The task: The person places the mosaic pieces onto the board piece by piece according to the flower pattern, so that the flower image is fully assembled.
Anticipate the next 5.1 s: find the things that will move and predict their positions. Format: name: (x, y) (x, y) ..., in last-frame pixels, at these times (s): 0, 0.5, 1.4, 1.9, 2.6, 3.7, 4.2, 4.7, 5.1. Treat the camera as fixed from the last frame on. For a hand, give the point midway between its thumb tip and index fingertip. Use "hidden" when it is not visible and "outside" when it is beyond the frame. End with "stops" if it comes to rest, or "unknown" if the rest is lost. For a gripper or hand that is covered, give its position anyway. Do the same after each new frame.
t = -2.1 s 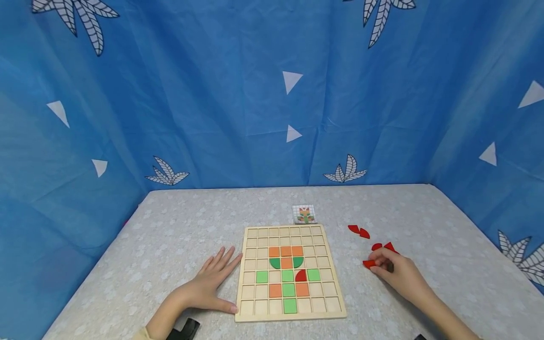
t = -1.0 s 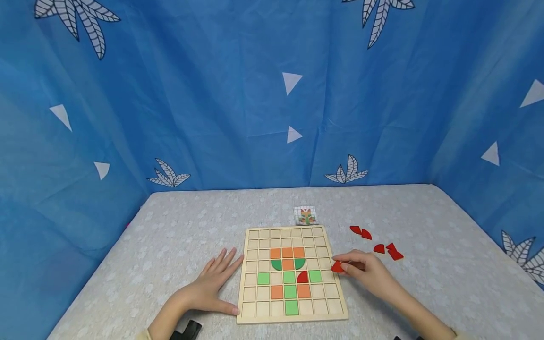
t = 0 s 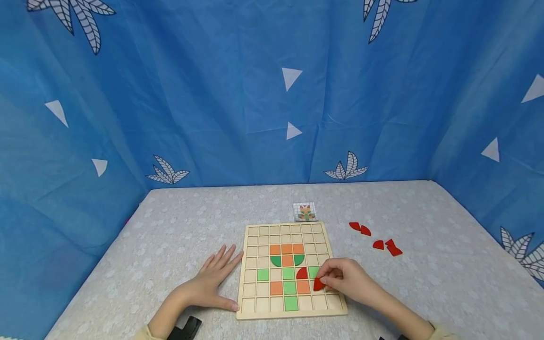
red triangle mosaic piece: (390, 243) (390, 243) (390, 243) (391, 244) (391, 246) (373, 237) (314, 251) (289, 255) (291, 260)
right hand: (319, 284) (316, 284) (335, 257) (384, 242) (392, 254) (374, 242) (314, 255) (290, 260) (292, 264)

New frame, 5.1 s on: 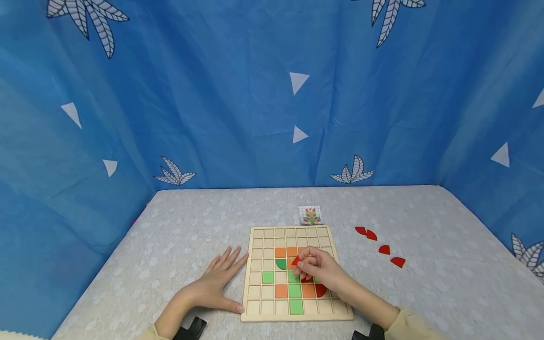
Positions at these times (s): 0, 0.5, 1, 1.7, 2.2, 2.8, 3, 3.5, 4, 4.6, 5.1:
red triangle mosaic piece: (296, 262) (296, 253) (295, 233) (290, 233) (290, 236) stops
right hand: (297, 266) (297, 258) (296, 236) (293, 237) (293, 240) (292, 240) (292, 240) (292, 241) (290, 243) (291, 242) (293, 240)

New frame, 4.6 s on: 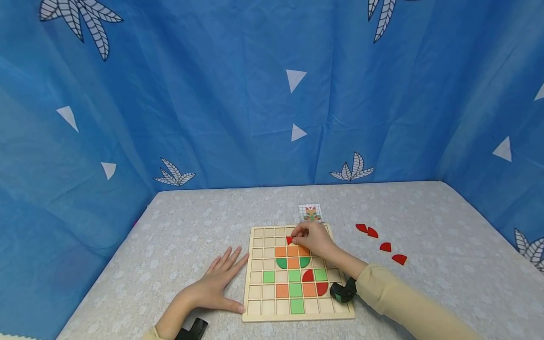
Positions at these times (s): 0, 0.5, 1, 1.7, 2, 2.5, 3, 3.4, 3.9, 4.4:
red quarter-circle mosaic piece: (400, 259) (400, 259) (400, 259) (400, 259) (400, 259) (398, 258) (398, 259) (397, 258) (369, 245) (321, 243)
right hand: (292, 241) (294, 239) (298, 227) (366, 233) (389, 245) (395, 262) (399, 266) (397, 264) (368, 246) (317, 241)

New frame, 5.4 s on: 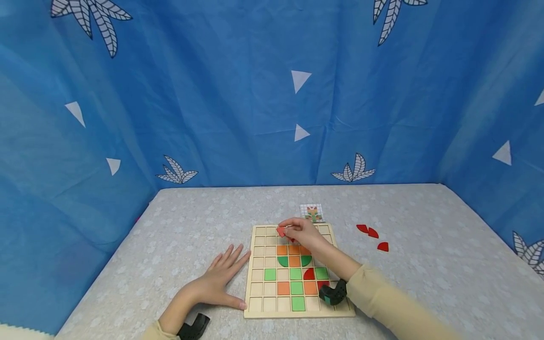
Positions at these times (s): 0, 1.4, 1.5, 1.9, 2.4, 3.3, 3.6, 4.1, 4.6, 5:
right hand: (281, 230) (285, 233) (284, 234) (281, 238) (280, 241) (300, 248) (307, 263) (325, 245) (378, 229) (387, 242)

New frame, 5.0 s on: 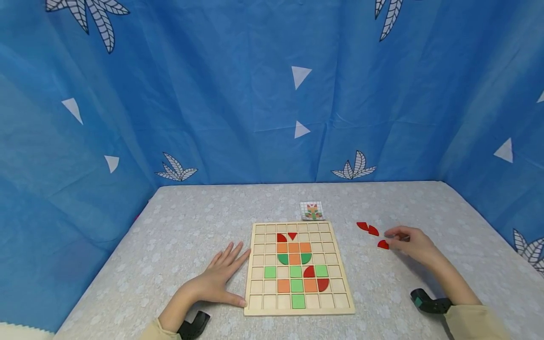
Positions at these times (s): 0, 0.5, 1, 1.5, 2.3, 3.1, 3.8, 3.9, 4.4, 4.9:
red quarter-circle mosaic piece: (383, 245) (383, 243) (383, 244) (372, 241) (329, 227) (305, 232) (304, 237) stops
right hand: (387, 240) (385, 247) (388, 246) (376, 238) (332, 225) (307, 230) (306, 234) (306, 234) (305, 234) (313, 228)

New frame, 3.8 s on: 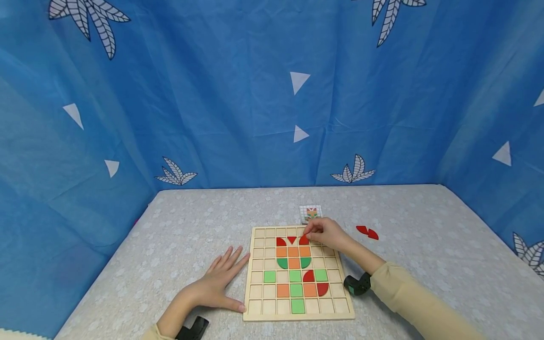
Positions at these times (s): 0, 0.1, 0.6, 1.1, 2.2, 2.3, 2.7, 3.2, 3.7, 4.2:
red quarter-circle mosaic piece: (373, 234) (373, 234) (373, 234) (373, 234) (373, 234) (372, 232) (372, 232) (376, 237) (374, 234) (357, 229)
right hand: (305, 238) (305, 238) (305, 238) (313, 232) (372, 234) (372, 234) (372, 235) (375, 235) (374, 229) (357, 223)

